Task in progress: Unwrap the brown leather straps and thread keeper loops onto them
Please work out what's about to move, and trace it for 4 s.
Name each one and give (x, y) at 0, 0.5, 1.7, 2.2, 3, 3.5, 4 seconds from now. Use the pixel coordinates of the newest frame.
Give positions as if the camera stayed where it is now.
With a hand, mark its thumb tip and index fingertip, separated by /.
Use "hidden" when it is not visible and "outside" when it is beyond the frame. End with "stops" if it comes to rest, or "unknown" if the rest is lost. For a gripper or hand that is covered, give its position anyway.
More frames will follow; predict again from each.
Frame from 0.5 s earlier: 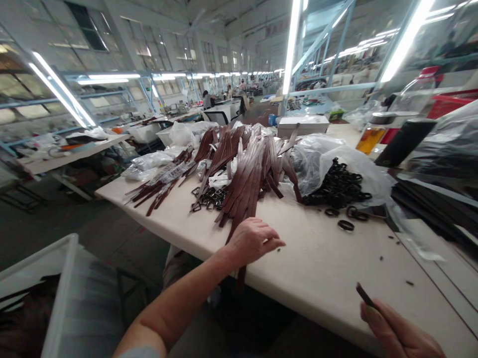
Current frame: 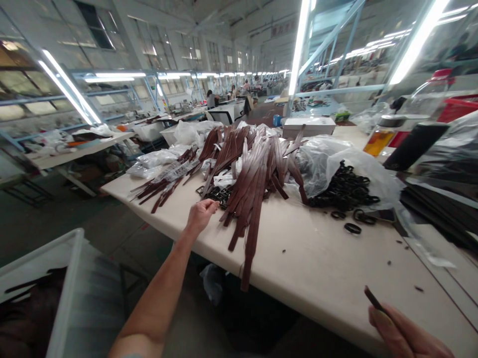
brown leather strap: hidden (377, 302) (367, 308) (372, 312) stops
bunch of brown leather straps: (252, 181) (252, 181) (247, 176) (249, 168) (256, 167) (251, 166) (251, 166)
left hand: (218, 202)/(218, 208) (236, 206)/(238, 201) (276, 191)/(287, 187) (272, 197)/(272, 195) (273, 194)/(273, 196) (269, 184)/(269, 186) (280, 191)/(281, 183)

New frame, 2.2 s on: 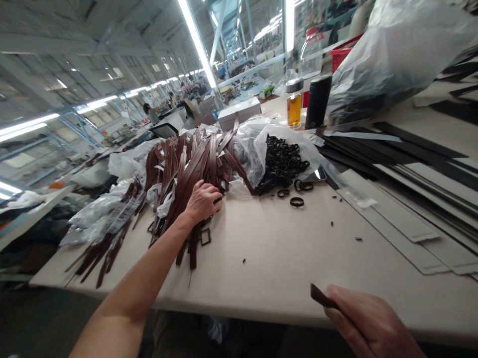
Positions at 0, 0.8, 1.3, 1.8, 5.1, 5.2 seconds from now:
left hand: (222, 202)/(223, 199) (222, 198)/(224, 200) (216, 189)/(219, 189) (232, 189)/(230, 181) (237, 191)/(240, 182) (236, 199)/(243, 189)
right hand: (334, 305)/(330, 317) (339, 308)/(331, 321) (335, 306)/(329, 316) (333, 307)/(326, 313) (331, 310)/(321, 302) (330, 309)/(322, 301)

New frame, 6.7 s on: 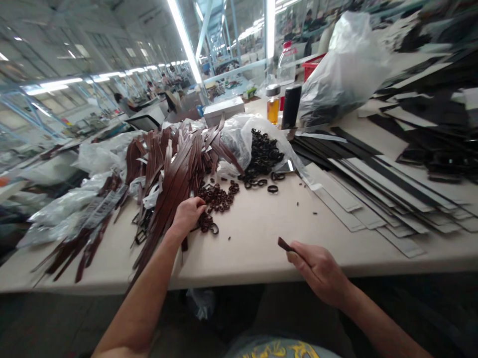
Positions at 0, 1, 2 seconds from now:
brown leather strap: (287, 247) (223, 282) (235, 310)
brown keeper loop: (204, 205) (213, 278) (233, 311)
left hand: (205, 206)/(205, 207) (217, 288)/(210, 285) (234, 323)/(231, 313)
right hand: (289, 254)/(292, 265) (228, 294)/(238, 303) (233, 320)/(243, 329)

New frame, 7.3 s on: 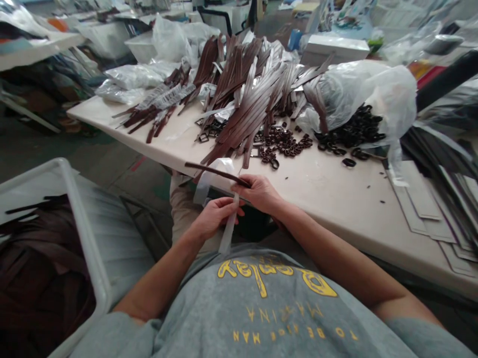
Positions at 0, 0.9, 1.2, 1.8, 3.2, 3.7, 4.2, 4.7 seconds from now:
brown leather strap: (226, 176) (219, 200) (222, 192) (224, 195) (244, 211) (242, 215) (224, 214) (202, 217)
clear plastic sleeve: (223, 169) (192, 183) (197, 199) (216, 203) (209, 199) (215, 200) (191, 196) (174, 206)
left hand: (240, 203)/(242, 205) (215, 199)/(213, 202) (221, 206)/(220, 204) (220, 203)/(221, 202) (204, 196)/(211, 197) (220, 199)/(225, 202) (215, 204)/(220, 204) (209, 218)/(216, 216)
right hand: (232, 187)/(233, 192) (217, 212)/(224, 216) (225, 207)/(229, 213) (227, 209)/(230, 216) (255, 219)/(258, 223) (247, 218)/(251, 223) (234, 219)/(241, 231) (212, 222)/(221, 232)

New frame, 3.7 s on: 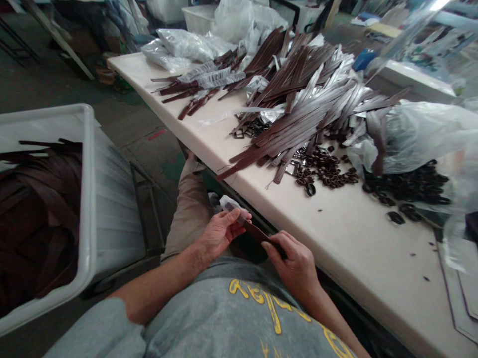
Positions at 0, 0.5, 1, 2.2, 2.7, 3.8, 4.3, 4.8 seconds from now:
brown leather strap: (258, 235) (242, 229) (214, 222) (217, 214) (216, 210) (277, 237) (307, 254) (289, 252)
clear plastic sleeve: (233, 207) (213, 196) (189, 199) (209, 205) (216, 210) (300, 265) hidden hidden
left hand: (240, 209)/(243, 213) (237, 216)/(240, 216) (224, 227)/(230, 226) (207, 199)/(211, 199) (207, 202)/(213, 196) (311, 266)/(306, 254) (315, 314)/(321, 294) (302, 261)/(286, 263)
right hand: (263, 241)/(265, 246) (251, 238)/(253, 253) (225, 231)/(229, 245) (238, 233)/(241, 246) (240, 232)/(242, 245) (332, 299)/(327, 302) (324, 270)/(314, 281) (290, 265)/(288, 259)

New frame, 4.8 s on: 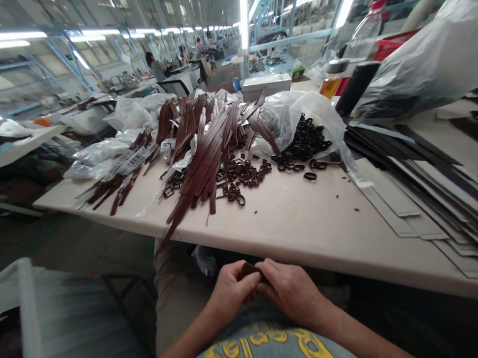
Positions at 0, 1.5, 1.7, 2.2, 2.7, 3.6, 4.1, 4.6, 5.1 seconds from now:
brown leather strap: (252, 270) (272, 260) (276, 251) (269, 230) (257, 244) (245, 251) (246, 252) (238, 257) (229, 263)
brown keeper loop: hidden hidden (233, 198) (247, 219) (255, 242) (235, 243) (242, 249) (243, 258) (252, 272)
left hand: (260, 273)/(254, 284) (241, 228)/(242, 224) (231, 203)/(232, 199) (248, 214)/(247, 213) (251, 235)/(254, 232) (234, 241)/(236, 238) (240, 247)/(241, 243) (241, 259)/(239, 251) (248, 279)/(246, 267)
right hand: (261, 282)/(258, 276) (275, 268)/(278, 278) (280, 258)/(270, 259) (271, 237)/(271, 245) (258, 251)/(260, 259) (248, 267)/(255, 263) (248, 265)/(255, 263) (245, 276)/(247, 267) (247, 284)/(242, 291)

